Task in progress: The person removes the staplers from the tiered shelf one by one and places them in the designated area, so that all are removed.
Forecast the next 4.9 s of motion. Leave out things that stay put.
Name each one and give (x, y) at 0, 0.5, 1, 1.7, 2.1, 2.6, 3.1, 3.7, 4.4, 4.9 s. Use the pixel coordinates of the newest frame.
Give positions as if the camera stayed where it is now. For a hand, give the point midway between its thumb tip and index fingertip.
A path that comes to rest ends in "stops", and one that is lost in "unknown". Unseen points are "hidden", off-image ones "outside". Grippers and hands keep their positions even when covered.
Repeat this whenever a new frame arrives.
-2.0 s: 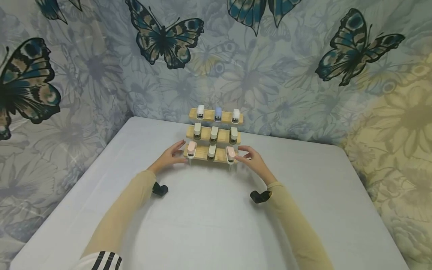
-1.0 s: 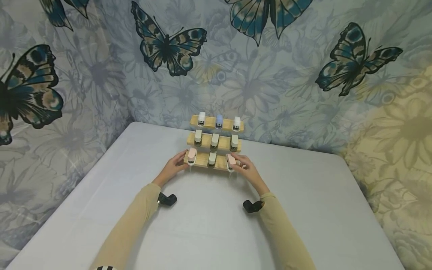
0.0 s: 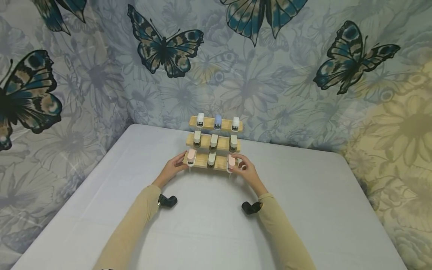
pink mini stapler: (231, 163) (232, 164) (232, 164) (236, 166) (247, 172) (257, 178) stops
right hand: (236, 163) (238, 164) (239, 164) (242, 165) (253, 169) (263, 177) (263, 180) (263, 181) (262, 182) (265, 179)

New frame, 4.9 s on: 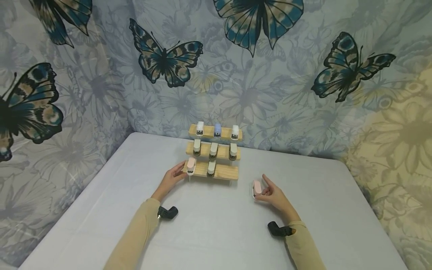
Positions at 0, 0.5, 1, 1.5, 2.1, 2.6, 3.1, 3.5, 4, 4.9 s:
pale green mini stapler: (211, 168) (211, 168) (211, 168) (211, 168) (211, 168) (211, 167) (211, 168) (212, 170) (215, 172) (234, 176)
right hand: (265, 186) (267, 173) (247, 174) (232, 171) (220, 167) (218, 164) (218, 166) (218, 169) (220, 172) (240, 174)

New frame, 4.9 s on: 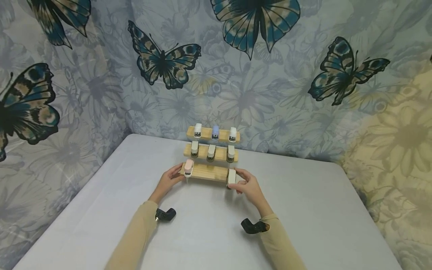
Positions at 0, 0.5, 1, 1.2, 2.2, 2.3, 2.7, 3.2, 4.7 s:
pale green mini stapler: (232, 178) (256, 180) (269, 186) (270, 189) (269, 193) stops
right hand: (237, 176) (263, 178) (276, 182) (277, 186) (277, 190) (276, 190) (279, 190) (278, 189) (234, 180)

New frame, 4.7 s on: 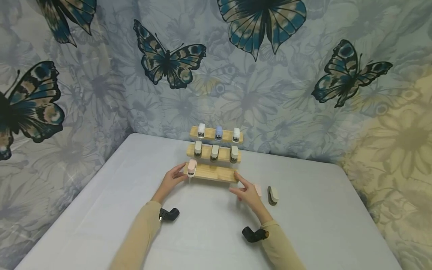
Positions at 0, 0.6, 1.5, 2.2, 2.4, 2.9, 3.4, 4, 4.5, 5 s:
pink mini stapler: (192, 167) (192, 167) (192, 167) (192, 167) (192, 167) (194, 169) (198, 172) (209, 184) (226, 185) (265, 180)
right hand: (238, 180) (222, 177) (205, 167) (199, 164) (196, 164) (199, 166) (204, 170) (214, 180) (232, 181) (271, 177)

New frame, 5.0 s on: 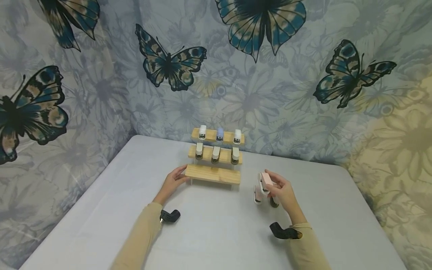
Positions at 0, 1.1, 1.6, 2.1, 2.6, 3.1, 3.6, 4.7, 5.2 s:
pink mini stapler: (266, 181) (292, 198) (291, 200) (292, 200) (292, 200) (292, 200) (292, 200) hidden (294, 200)
right hand: (272, 178) (298, 193) (297, 194) (298, 195) (298, 197) (299, 196) (299, 196) (263, 162) (247, 160)

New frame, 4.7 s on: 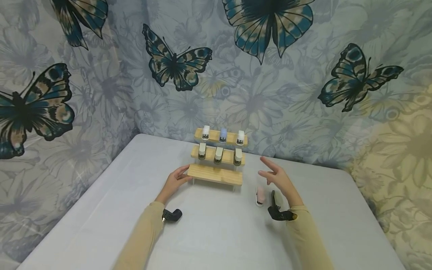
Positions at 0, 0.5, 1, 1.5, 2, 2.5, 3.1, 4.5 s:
pale green mini stapler: (238, 156) (238, 156) (238, 156) (238, 156) (238, 156) (240, 158) (251, 169) (263, 224)
right hand: (266, 164) (250, 161) (246, 157) (245, 155) (244, 155) (246, 156) (257, 167) (269, 224)

